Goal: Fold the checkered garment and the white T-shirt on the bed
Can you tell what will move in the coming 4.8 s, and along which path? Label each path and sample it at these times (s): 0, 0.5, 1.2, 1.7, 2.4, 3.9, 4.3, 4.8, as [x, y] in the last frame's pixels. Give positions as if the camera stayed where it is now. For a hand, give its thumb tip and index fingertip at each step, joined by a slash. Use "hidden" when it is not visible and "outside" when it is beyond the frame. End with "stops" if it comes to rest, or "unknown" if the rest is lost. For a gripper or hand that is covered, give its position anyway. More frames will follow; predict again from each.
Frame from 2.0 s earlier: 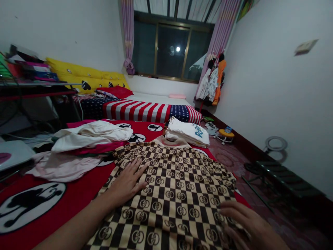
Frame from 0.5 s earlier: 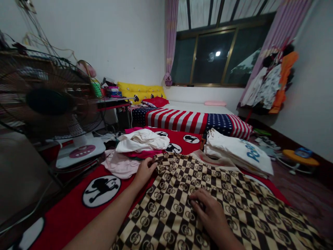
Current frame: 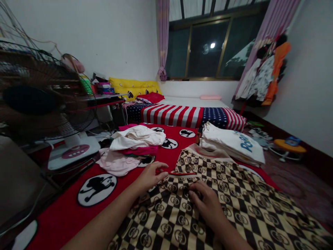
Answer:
brown checkered and red garment: [203, 205] [202, 206] [203, 228] [198, 235] outside [222, 215] [219, 208] [217, 206]
left hand: [168, 172]/[170, 168] [159, 156]/[154, 153] [130, 229]/[132, 219] outside/[115, 249] outside [202, 210]/[204, 189] [203, 208]/[205, 189] [202, 206]/[204, 188]
right hand: [192, 191]/[189, 192] [192, 190]/[189, 191] [190, 189]/[190, 186] [177, 169]/[179, 168] unknown

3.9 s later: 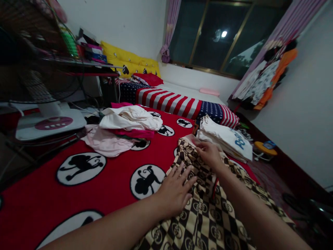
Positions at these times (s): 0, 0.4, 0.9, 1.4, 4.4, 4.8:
brown checkered and red garment: [208, 201] [205, 194] [203, 192] [207, 221] [196, 223] [194, 204]
left hand: [194, 197]/[197, 179] [195, 196]/[199, 179] [194, 194]/[198, 178] [193, 194]/[195, 175] [194, 169]/[197, 169] [197, 174]/[197, 172]
right hand: [197, 147]/[197, 147] [182, 138]/[182, 139] [180, 136]/[180, 137] [202, 177]/[202, 174] outside [213, 162]/[211, 158]

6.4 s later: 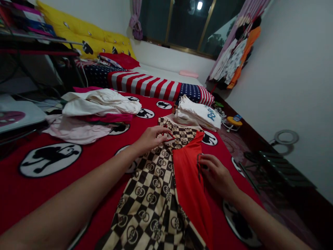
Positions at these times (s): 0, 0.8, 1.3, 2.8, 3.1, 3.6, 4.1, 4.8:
brown checkered and red garment: [166, 181] [168, 186] [174, 176] [172, 174] [172, 174] [172, 175] [173, 175] [176, 160]
left hand: [166, 138]/[171, 134] [86, 238]/[139, 241] [140, 228]/[151, 224] [159, 144]/[150, 143] [160, 147]/[154, 142] [165, 146]/[165, 144] [164, 143]/[167, 140] [166, 116]/[164, 113]

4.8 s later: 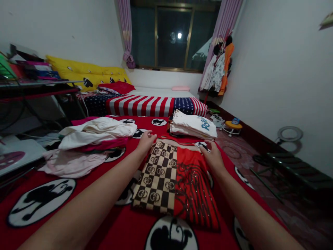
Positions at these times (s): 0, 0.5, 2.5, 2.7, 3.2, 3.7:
brown checkered and red garment: [176, 179] [175, 174] [189, 119] stops
left hand: [159, 134]/[157, 131] [149, 150]/[147, 145] [148, 150]/[149, 145] [148, 151]/[150, 146] [148, 153]/[152, 149] [107, 138]/[105, 130]
right hand: [198, 144]/[200, 141] [167, 209]/[160, 187] [187, 122]/[187, 119] [168, 146]/[167, 143] [159, 167]/[156, 169] [158, 168]/[156, 171]

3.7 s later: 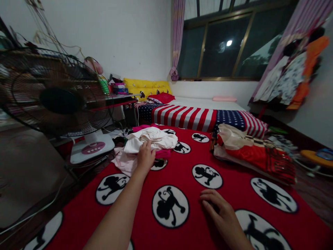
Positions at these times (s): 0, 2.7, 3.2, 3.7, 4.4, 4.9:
white T-shirt with blue Chinese characters: [151, 140] [209, 176] [211, 187] [214, 188] [194, 178] [203, 192]
right hand: [203, 200]/[200, 202] [315, 187]/[314, 189] [284, 181]/[280, 181] [287, 184]/[287, 180] [242, 204]/[235, 193] [315, 198]/[302, 191]

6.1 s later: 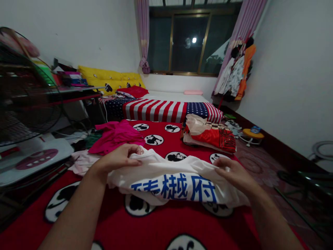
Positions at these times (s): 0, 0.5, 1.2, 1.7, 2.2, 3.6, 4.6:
white T-shirt with blue Chinese characters: [174, 181] [173, 173] [169, 181] [175, 194] [227, 234] [175, 178] [171, 205]
left hand: [142, 163]/[141, 158] [141, 141]/[140, 142] [145, 192]/[157, 164] [154, 206]/[160, 195] [172, 237]/[168, 224] [111, 157]/[109, 158] outside
right hand: [215, 169]/[213, 167] [218, 157]/[217, 156] [201, 190]/[193, 173] [219, 171]/[212, 157] [257, 168]/[242, 163] [235, 174]/[236, 177] [206, 208]/[196, 209]

